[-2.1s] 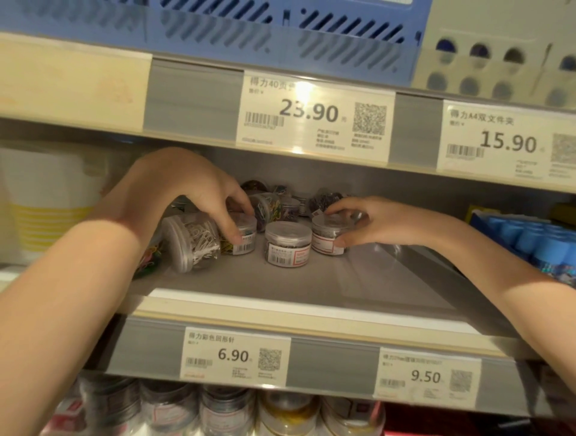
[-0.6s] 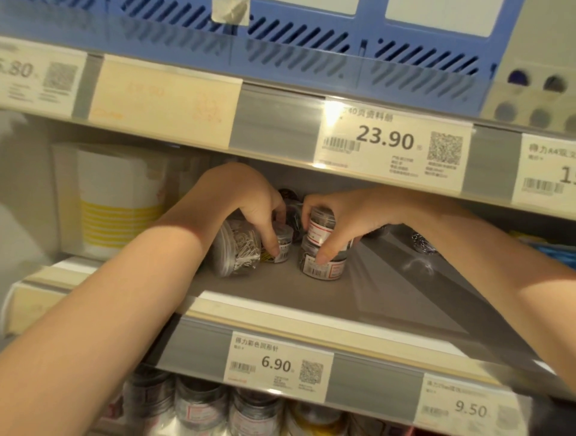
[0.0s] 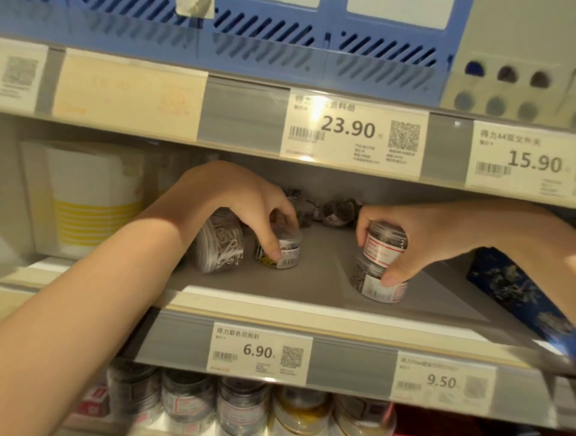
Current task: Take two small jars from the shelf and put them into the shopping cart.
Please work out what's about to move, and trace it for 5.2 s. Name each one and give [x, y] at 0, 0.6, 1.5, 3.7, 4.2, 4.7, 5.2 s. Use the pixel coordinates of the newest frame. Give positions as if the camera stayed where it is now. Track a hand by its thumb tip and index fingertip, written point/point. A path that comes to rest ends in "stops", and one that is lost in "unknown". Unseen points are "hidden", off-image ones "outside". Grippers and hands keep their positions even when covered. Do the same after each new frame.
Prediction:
small jar of dark metal pins: [384, 245] [411, 252] [411, 252] [407, 249] [416, 254] [419, 265] [514, 339]
small jar of metal pins with barcode label: [379, 280] [406, 288] [406, 288] [403, 286] [411, 289] [404, 290] [473, 328]
small jar of yellow pins: [280, 249] [330, 268] [329, 268] hidden [326, 281] [331, 293] [461, 393]
small jar of multicolored pins: hidden hidden [286, 214] hidden [326, 245] [342, 253] [428, 312]
left hand: [282, 256]/[298, 229] [340, 276]/[357, 249] [291, 228]/[302, 206] unknown
right hand: [383, 291]/[360, 248] [407, 303]/[386, 256] [404, 298]/[385, 254] [404, 289]/[383, 252] [404, 293]/[390, 250] [397, 295]/[399, 249] [491, 372]/[506, 291]

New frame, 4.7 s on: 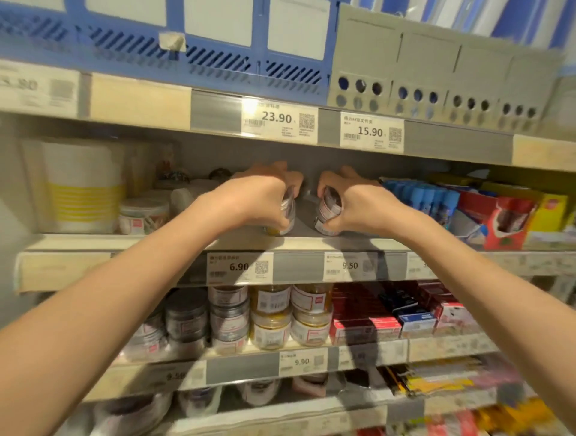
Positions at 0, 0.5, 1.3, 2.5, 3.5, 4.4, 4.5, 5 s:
small jar of dark metal pins: [332, 203] [374, 225] outside outside outside hidden hidden hidden
small jar of metal pins with barcode label: [327, 222] [361, 228] outside hidden hidden hidden hidden hidden
small jar of yellow pins: [280, 222] [337, 235] outside outside outside outside stops
small jar of multicolored pins: [284, 201] [332, 216] outside outside outside hidden hidden hidden
left hand: [289, 222]/[279, 213] [334, 235]/[342, 194] outside outside outside outside outside outside
right hand: [322, 224]/[320, 195] [366, 245]/[367, 201] outside outside outside outside outside outside

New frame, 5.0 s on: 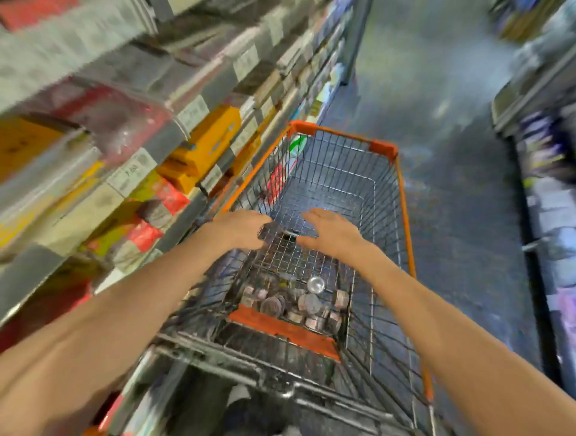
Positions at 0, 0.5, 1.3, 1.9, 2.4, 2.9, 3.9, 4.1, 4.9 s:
left hand: [266, 241]/[273, 215] [231, 271]/[233, 224] unknown
right hand: [296, 238]/[303, 209] [275, 266]/[267, 217] unknown

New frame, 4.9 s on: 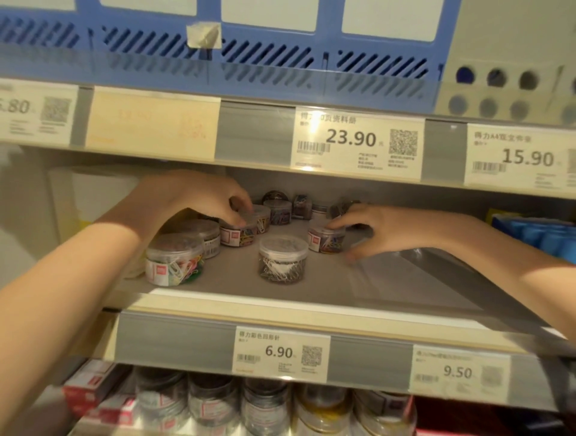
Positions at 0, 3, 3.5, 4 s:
small jar of colored paper clips: [238, 230] hidden hidden [293, 227]
small jar of colored paper clips: [326, 236] [340, 266] stops
small jar of dark metal clips: [347, 210] [350, 216] [344, 212] [365, 228]
right hand: [339, 255]/[321, 222] [361, 234]/[349, 214] [338, 226]/[340, 197] [369, 245]/[347, 216]

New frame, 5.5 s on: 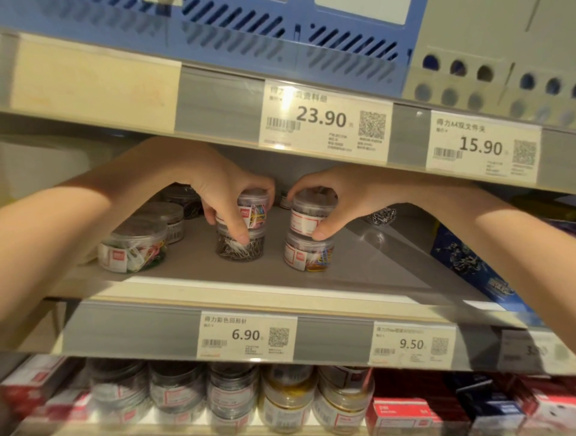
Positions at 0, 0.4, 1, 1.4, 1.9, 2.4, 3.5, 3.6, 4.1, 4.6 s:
small jar of silver paper clips: hidden hidden [241, 243] [240, 241] [263, 240] [312, 259] outside outside outside outside
small jar of colored paper clips: hidden hidden [245, 212] [245, 213] [267, 216] [319, 253] outside outside outside outside
small jar of colored paper clips: [308, 252] [310, 253] [310, 253] [312, 253] [316, 251] [401, 272] outside outside outside outside
small jar of dark metal clips: [312, 214] [313, 217] [306, 220] [310, 222] [336, 239] [467, 307] outside outside outside outside
right hand: [311, 235]/[285, 199] [296, 237]/[277, 201] [289, 246]/[278, 210] [302, 259]/[297, 220] [311, 267]/[322, 221] [428, 315]/[428, 248] outside outside outside outside

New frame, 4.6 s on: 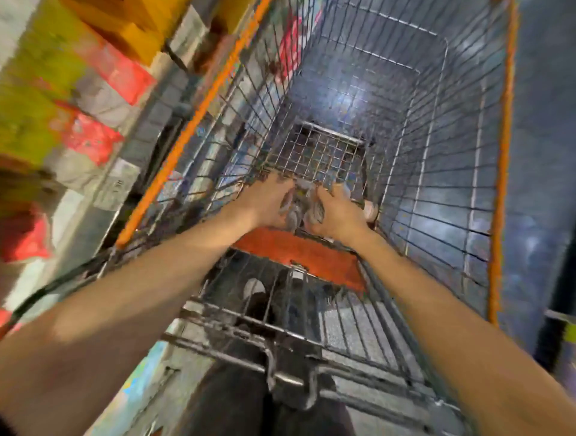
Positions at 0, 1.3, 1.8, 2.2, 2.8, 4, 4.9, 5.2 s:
small jar of colored paper clips: [287, 202] [273, 194] hidden hidden hidden hidden hidden hidden
small jar of dark metal clips: [317, 209] [308, 225] [309, 230] [309, 230] hidden hidden hidden hidden
left hand: [289, 223]/[290, 190] [275, 217]/[279, 195] [278, 197]/[281, 167] [238, 192]/[253, 144] outside unknown
right hand: [305, 217]/[315, 186] [306, 219]/[309, 205] [299, 199]/[308, 175] [267, 192]/[275, 141] outside unknown

